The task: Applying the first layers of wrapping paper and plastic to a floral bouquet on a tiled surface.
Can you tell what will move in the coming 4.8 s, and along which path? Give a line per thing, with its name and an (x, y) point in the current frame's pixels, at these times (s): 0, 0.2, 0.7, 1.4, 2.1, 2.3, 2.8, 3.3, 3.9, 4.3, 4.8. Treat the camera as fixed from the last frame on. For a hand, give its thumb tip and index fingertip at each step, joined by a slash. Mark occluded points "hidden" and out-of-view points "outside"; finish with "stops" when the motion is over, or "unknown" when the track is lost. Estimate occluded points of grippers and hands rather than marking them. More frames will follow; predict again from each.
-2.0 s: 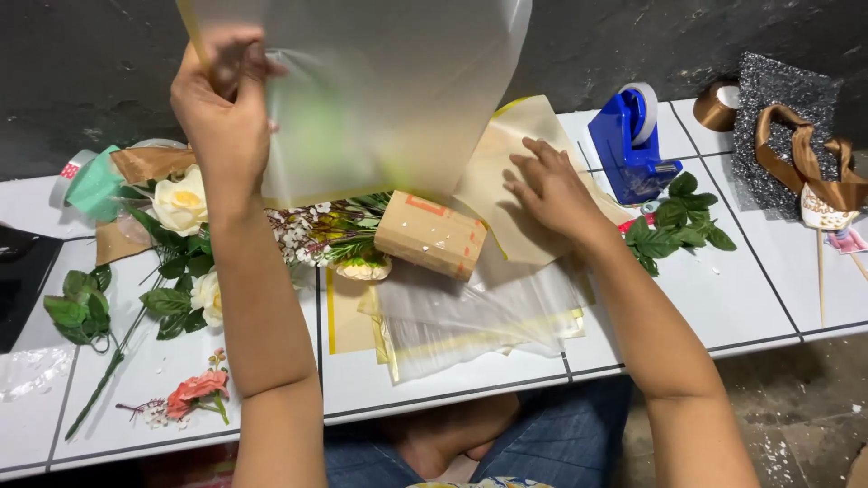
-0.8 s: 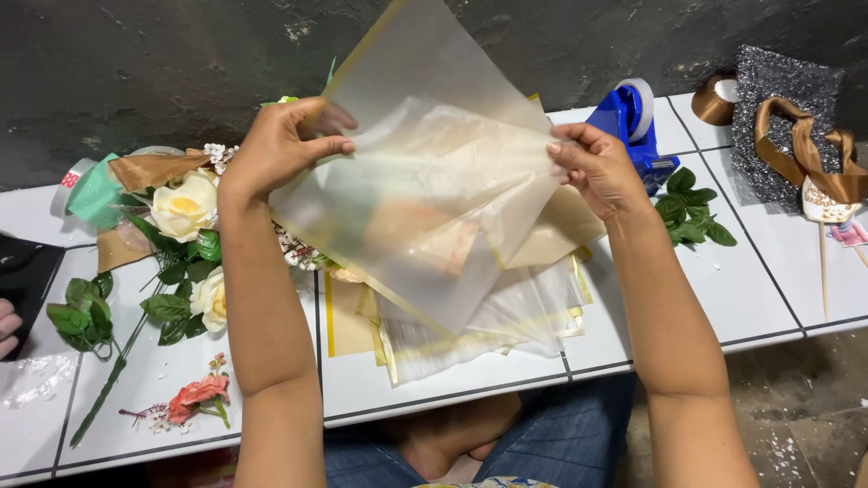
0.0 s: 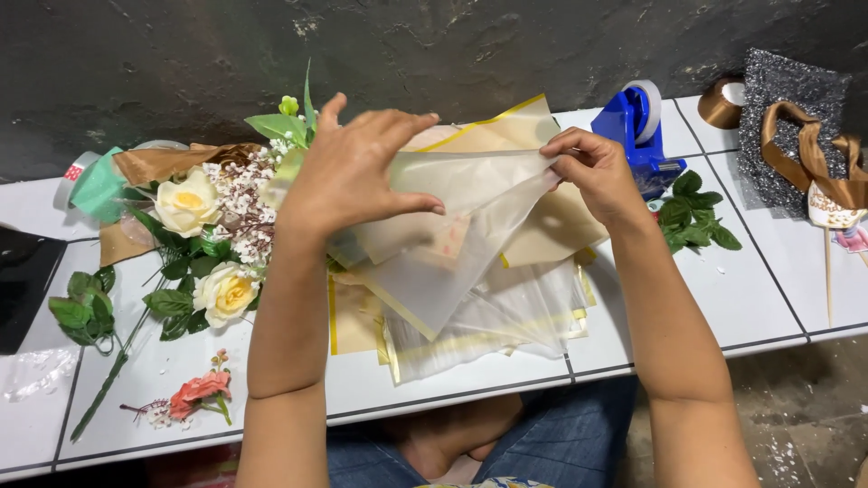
translucent wrapping sheet with gold border: (437, 224) (433, 220) (438, 215) (443, 224) (445, 111) (466, 114) (436, 124) (452, 149) (541, 47) (417, 80) (410, 230)
flower bouquet with cardboard base: (292, 210) (292, 210) (292, 210) (292, 210) (292, 210) (292, 210) (292, 210) (292, 210) (322, 160) (324, 166) (317, 179)
left hand: (440, 210)/(431, 122) (421, 174)/(423, 148) (403, 150)/(408, 140) (407, 153)/(432, 127) (456, 263)/(524, 163) (440, 157)/(448, 135) (381, 142)/(381, 91) (409, 228)/(397, 139) (423, 191)/(462, 122) (444, 216)/(456, 158) (430, 256)/(439, 196)
right hand: (552, 163)/(547, 149) (553, 160)/(549, 140) (574, 161)/(558, 149) (552, 168)/(576, 172) (582, 127)/(595, 114) (572, 133)/(585, 125) (580, 163)/(599, 148) (558, 174)/(548, 152) (621, 136)/(624, 110) (571, 156)/(565, 132) (529, 216)/(511, 194)

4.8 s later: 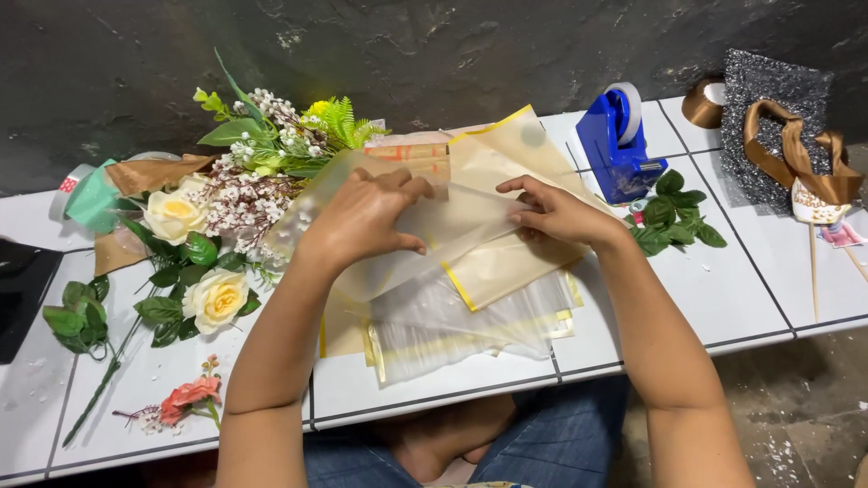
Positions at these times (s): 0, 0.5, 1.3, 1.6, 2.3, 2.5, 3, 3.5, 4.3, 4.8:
translucent wrapping sheet with gold border: (400, 233) (404, 280) (405, 289) (405, 289) (348, 130) (270, 101) (265, 150) (261, 169) (305, 169) (292, 171)
flower bouquet with cardboard base: (305, 169) (305, 169) (305, 169) (305, 169) (305, 169) (305, 169) (305, 169) (273, 191) (315, 191) (314, 191)
left hand: (419, 258)/(427, 198) (427, 252)/(429, 226) (457, 242)/(451, 236) (445, 253)/(458, 226) (264, 116)/(284, 137) (293, 200)/(250, 124) (386, 185)/(380, 141) (397, 203)/(390, 147) (449, 224)/(446, 164) (436, 208)/(445, 160)
right hand: (519, 217)/(501, 195) (517, 241)/(511, 242) (515, 247)/(517, 239) (522, 244)/(521, 236) (512, 130)/(512, 127) (431, 124)/(424, 128) (425, 161)/(414, 172) (429, 209)/(432, 158) (456, 235)/(460, 186) (456, 233)/(463, 187)

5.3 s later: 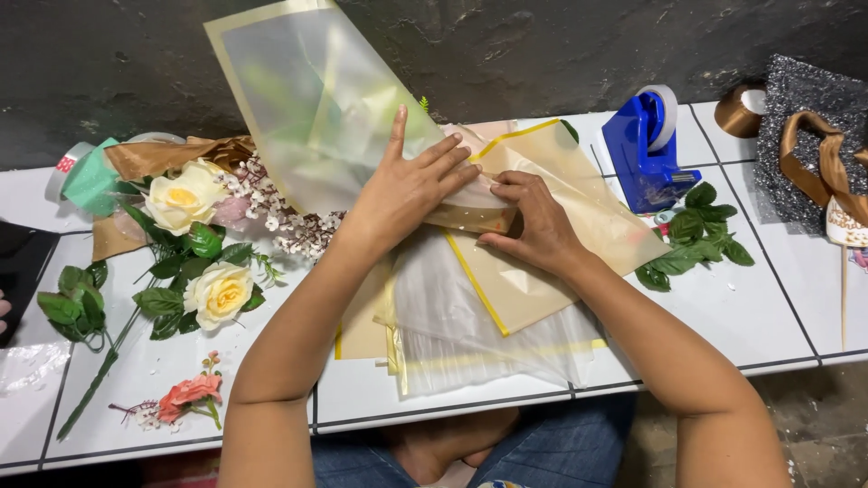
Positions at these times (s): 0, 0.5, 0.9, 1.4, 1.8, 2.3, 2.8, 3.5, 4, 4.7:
translucent wrapping sheet with gold border: (325, 115) (334, 109) (361, 88) (344, 101) (339, 113) (339, 125) (331, 130) (331, 121) (327, 120) (320, 129)
left hand: (442, 193)/(475, 165) (463, 164)/(477, 165) (384, 156)/(431, 133) (473, 193)/(478, 154) (457, 202)/(456, 162) (456, 208)/(451, 167) (445, 215)/(441, 163) (442, 209)/(449, 163) (430, 208)/(439, 167) (448, 220)/(465, 171)
right hand: (481, 237)/(493, 188) (479, 236)/(495, 174) (480, 237)/(493, 176) (480, 236)/(493, 180) (480, 239)/(493, 192) (487, 229)/(496, 196) (485, 212)/(481, 182) (491, 222)/(488, 192) stops

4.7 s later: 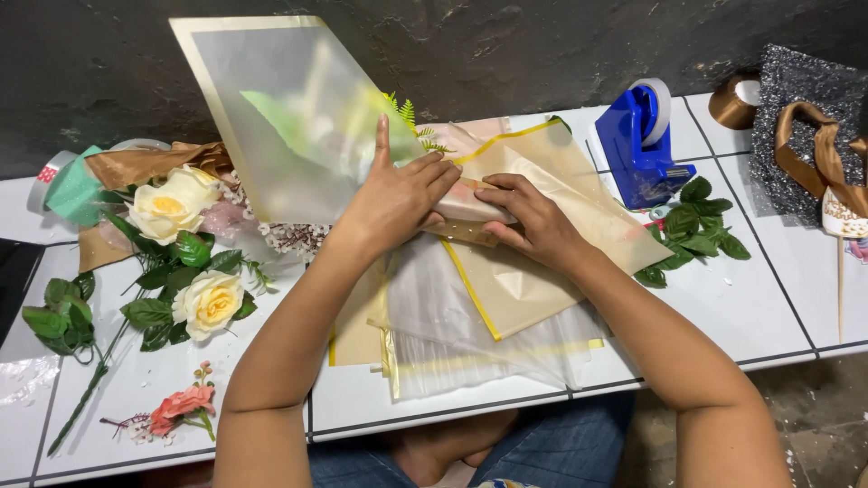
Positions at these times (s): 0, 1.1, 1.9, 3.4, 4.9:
translucent wrapping sheet with gold border: (305, 129) (309, 145) (296, 149) (309, 144) (311, 144)
left hand: (439, 219)/(455, 168) (456, 228)/(438, 172) (455, 232)/(468, 177) (426, 216)/(437, 173) (430, 214)/(437, 172)
right hand: (485, 225)/(478, 191) (461, 221)/(464, 176) (458, 225)/(462, 180) (708, 133)/(688, 153) (701, 156)/(703, 172)

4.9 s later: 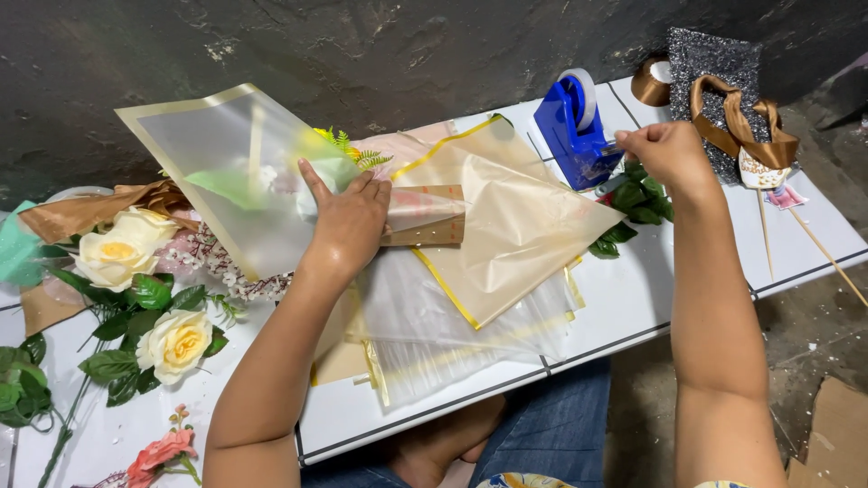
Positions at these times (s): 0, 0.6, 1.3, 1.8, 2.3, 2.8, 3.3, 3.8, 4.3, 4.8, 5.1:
translucent wrapping sheet with gold border: (251, 176) (252, 176) (264, 176) (268, 177) (269, 178) (266, 181) (267, 179) (265, 175) (256, 179) (258, 181) (249, 178)
right hand: (621, 138)/(626, 153) (584, 171)/(578, 176) (408, 197)/(408, 185) (400, 194)/(399, 180) (403, 201)/(400, 179) (404, 197)/(403, 195) (398, 226)/(406, 195) (520, 147)/(518, 134) (621, 122)/(624, 127) (609, 124)/(611, 138) (638, 159)/(636, 172)

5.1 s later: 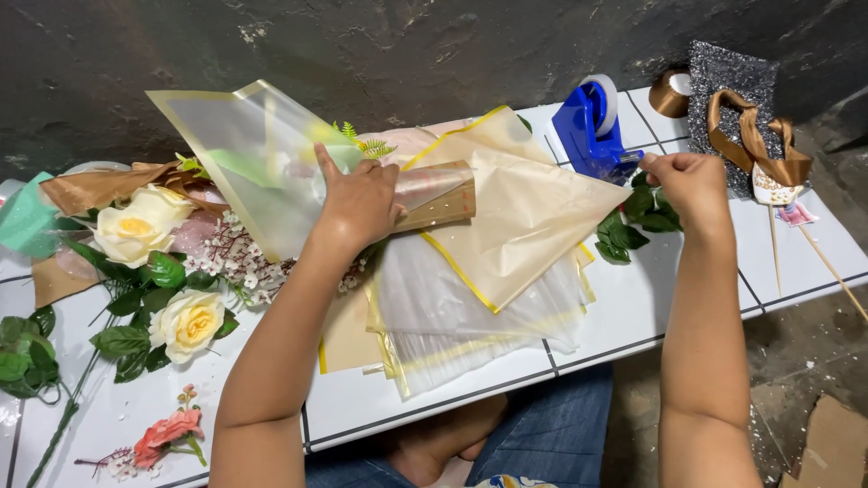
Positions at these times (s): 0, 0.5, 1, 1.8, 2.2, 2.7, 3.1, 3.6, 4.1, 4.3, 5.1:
translucent wrapping sheet with gold border: (264, 163) (265, 168) (264, 173) (267, 172) (265, 174) (259, 169) (245, 159) (244, 156) (226, 102) (256, 76) (297, 108)
flower bouquet with cardboard base: (298, 206) (298, 208) (298, 216) (301, 215) (299, 215) (296, 211) (295, 210) (298, 209) (282, 198) (264, 186) (305, 162)
left hand: (396, 206)/(387, 173) (391, 203)/(380, 177) (390, 209)/(379, 177) (392, 210)/(377, 177) (391, 212)/(377, 178) (389, 213)/(376, 172) (383, 198)/(379, 152) (359, 203)/(365, 165) (372, 165)/(376, 155) (381, 174)/(385, 156) (388, 212)/(393, 157)
right hand: (653, 163)/(650, 175) (615, 168)/(608, 158) (409, 205)/(416, 199) (429, 244)/(406, 219) (429, 229)/(406, 208) (447, 193)/(439, 156) (446, 224)/(438, 158) (449, 221)/(436, 158) (453, 220)/(447, 151) (457, 219)/(448, 152) (454, 169)/(447, 180)

